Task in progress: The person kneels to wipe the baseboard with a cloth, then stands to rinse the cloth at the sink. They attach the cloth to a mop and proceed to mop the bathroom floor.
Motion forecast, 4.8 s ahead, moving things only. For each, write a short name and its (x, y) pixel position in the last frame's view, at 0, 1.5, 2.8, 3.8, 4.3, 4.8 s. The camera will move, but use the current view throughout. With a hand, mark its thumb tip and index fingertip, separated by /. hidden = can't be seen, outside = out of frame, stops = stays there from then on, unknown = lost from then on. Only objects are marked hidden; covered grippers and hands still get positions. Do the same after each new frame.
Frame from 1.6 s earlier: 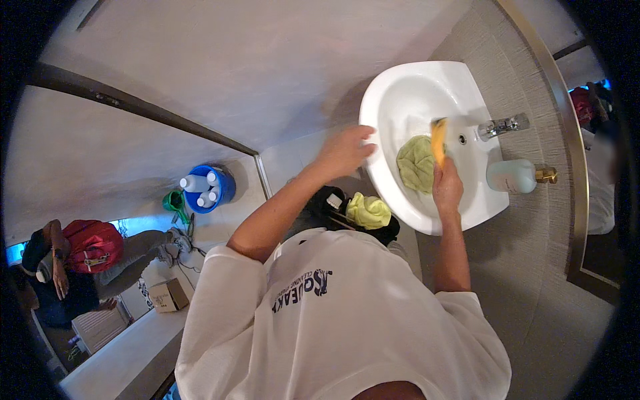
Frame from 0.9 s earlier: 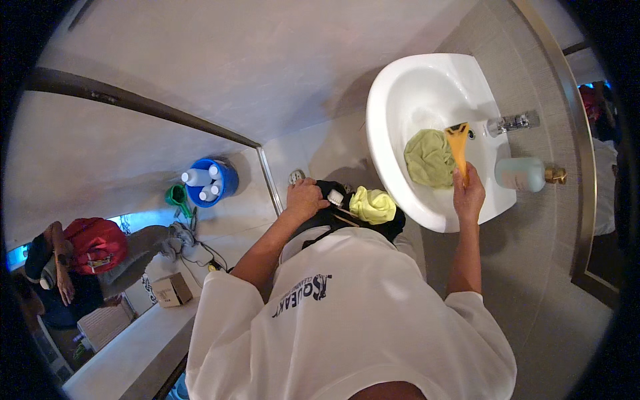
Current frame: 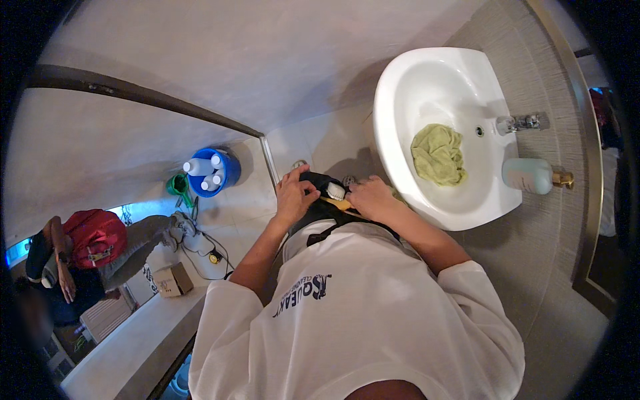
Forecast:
green cleaning cloth: (437, 154) (436, 150) (455, 138) (461, 138) (449, 142) (448, 145)
yellow scraper: (339, 204) (358, 192) hidden hidden hidden hidden
chrome faucet lever: (534, 121) (534, 121) (544, 121) (551, 128) stops
left hand: (317, 196)/(313, 194) (305, 130)/(302, 116) (534, 131)/(539, 130) (472, 114)/(469, 118) (470, 106)/(464, 124) (470, 111)/(469, 126)
right hand: (356, 204)/(357, 201) (445, 166)/(450, 165) (477, 122)/(472, 124) (487, 120)/(487, 122) (484, 107)/(473, 111) (470, 95)/(465, 101)

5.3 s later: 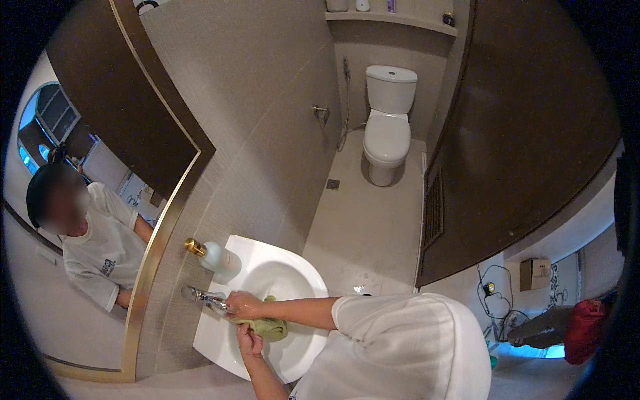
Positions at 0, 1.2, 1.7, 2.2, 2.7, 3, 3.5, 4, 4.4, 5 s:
green cleaning cloth: (265, 325) (272, 319) (274, 325) (249, 332) (278, 326) (278, 324) (250, 335) (250, 333) (275, 324) (271, 326)
left hand: (245, 325)/(244, 317) (244, 323)/(248, 312) (257, 319)/(267, 314) (231, 326)/(235, 321) (247, 333)/(250, 328) (257, 317)/(261, 313) (215, 339)/(227, 325) (214, 343)/(226, 326) (250, 316)/(254, 310) (250, 320)/(246, 321)
right hand: (227, 316)/(233, 311) (236, 322)/(246, 320) (240, 313)/(247, 305) (255, 325)/(251, 318) (245, 336)/(248, 333) (259, 308)/(260, 303) (260, 320)/(260, 312) (253, 326)/(257, 321) (244, 314)/(255, 314) (238, 321)/(242, 317)

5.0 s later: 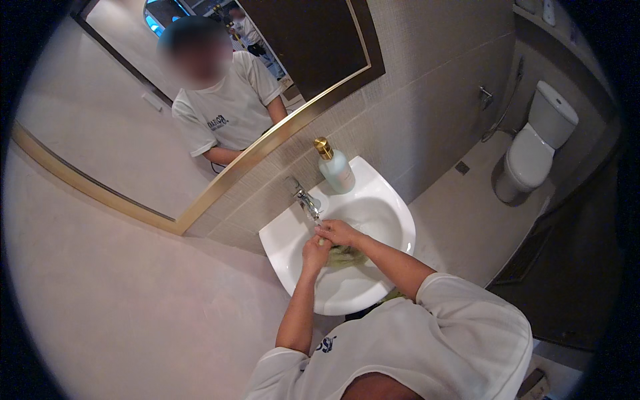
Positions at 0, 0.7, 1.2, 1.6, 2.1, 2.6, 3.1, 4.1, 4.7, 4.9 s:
green cleaning cloth: (342, 255) (348, 251) (338, 251) (324, 246) (325, 250) (340, 250) (334, 259) (325, 245) (342, 239) (348, 245)
left hand: (328, 238)/(324, 237) (314, 242)/(325, 237) (315, 229)/(325, 239) (295, 247)/(309, 241) (316, 240)/(318, 236) (345, 248)/(341, 250) (321, 245)/(334, 242) (305, 251)/(317, 240) (344, 224)/(350, 231) (359, 226)/(357, 235)
right hand: (318, 232)/(323, 231) (312, 245)/(320, 242) (329, 231)/(322, 249) (331, 228)/(321, 234) (338, 231)/(342, 240) (343, 224)/(334, 238) (324, 249)/(325, 247) (330, 222)/(326, 226) (330, 261)/(330, 259) (339, 270)/(338, 269)

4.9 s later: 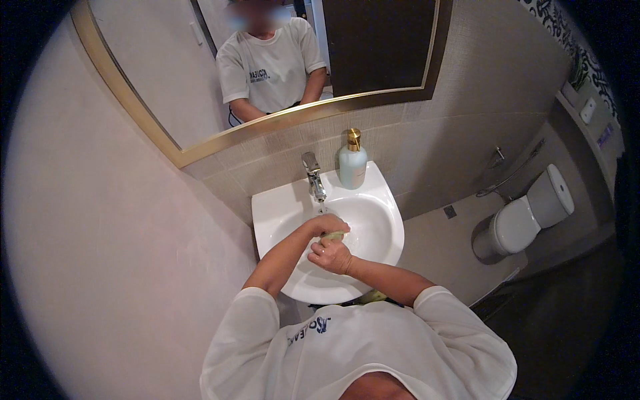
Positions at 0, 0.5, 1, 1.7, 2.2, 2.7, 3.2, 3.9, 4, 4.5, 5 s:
green cleaning cloth: (333, 238) (321, 225) (310, 229) (327, 237) (328, 227) (313, 219) (320, 215) (325, 218) (317, 217) (314, 223) hidden
left hand: (347, 225)/(342, 233) (313, 208)/(316, 210) (306, 222)/(301, 215) (340, 228)/(344, 228) (329, 201)/(330, 212) (301, 205)/(302, 206) (312, 219)/(301, 204) (318, 209)/(311, 202) (309, 211)/(301, 203) (293, 213)/(299, 210) (326, 223)/(332, 225)
right hand: (318, 259)/(319, 257) (339, 212)/(338, 216) (321, 209)/(307, 215) (321, 234)/(327, 234) (334, 231)/(339, 232) (334, 214)/(321, 219) (341, 207)/(330, 209) (345, 209)/(329, 211) (339, 208)/(324, 209) (330, 204)/(325, 206) (309, 247)/(311, 245)

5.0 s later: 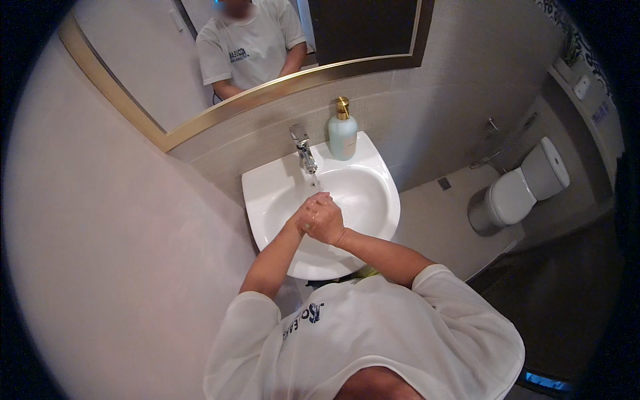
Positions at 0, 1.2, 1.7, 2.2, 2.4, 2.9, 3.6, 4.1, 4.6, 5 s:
green cleaning cloth: hidden (332, 206) (323, 216) (308, 212) (310, 213) (316, 214) (319, 223) (325, 216) (333, 207) (363, 234)
left hand: (323, 196)/(329, 198) (305, 164)/(320, 164) (323, 200)/(320, 200) (295, 197)/(305, 200) (301, 195)/(311, 197) (330, 207)/(331, 214) (339, 213)/(341, 216) (343, 218)/(344, 219) (338, 196)/(342, 201) (340, 225)/(349, 210)
right hand: (306, 222)/(308, 219) (297, 169)/(303, 141) (337, 203)/(319, 218) (317, 190)/(321, 195) (301, 202)/(303, 199) (290, 241)/(294, 240) (299, 239)/(300, 235) (287, 230)/(289, 226) (339, 220)/(344, 218) (391, 217)/(398, 220)

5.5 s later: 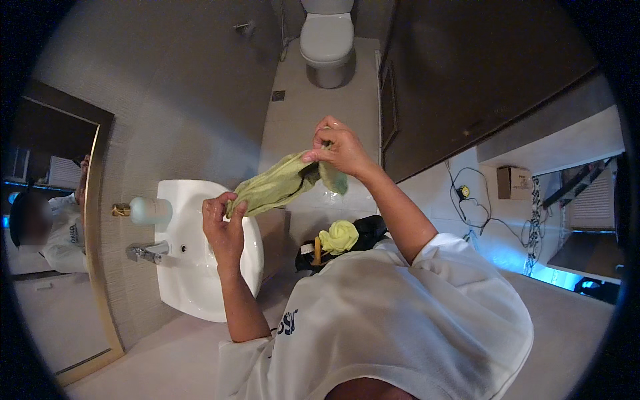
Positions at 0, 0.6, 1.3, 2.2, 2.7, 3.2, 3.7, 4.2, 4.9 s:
green cleaning cloth: (283, 184) (333, 166) (347, 139) (366, 179) (375, 171) (403, 172) (400, 167) (337, 180) (312, 163)
flat mop with yellow handle: hidden hidden hidden (475, 44) (475, 44) (475, 44) hidden hidden (526, 117)
left hand: (242, 205)/(229, 198) (272, 179)/(269, 167) (282, 116)/(285, 106) (356, 138)/(362, 134) (348, 148)/(355, 144) (355, 160)/(351, 149) (367, 156)/(365, 144) (313, 143)/(313, 140) (278, 132)/(282, 131)
right hand: (307, 157)/(313, 143) (385, 143)/(379, 137) (425, 153)/(425, 148) (380, 160)/(377, 156) (363, 164)/(363, 160) (433, 162)/(434, 159) (444, 169)/(445, 165) (477, 65)/(480, 62) (504, 116)/(506, 120)

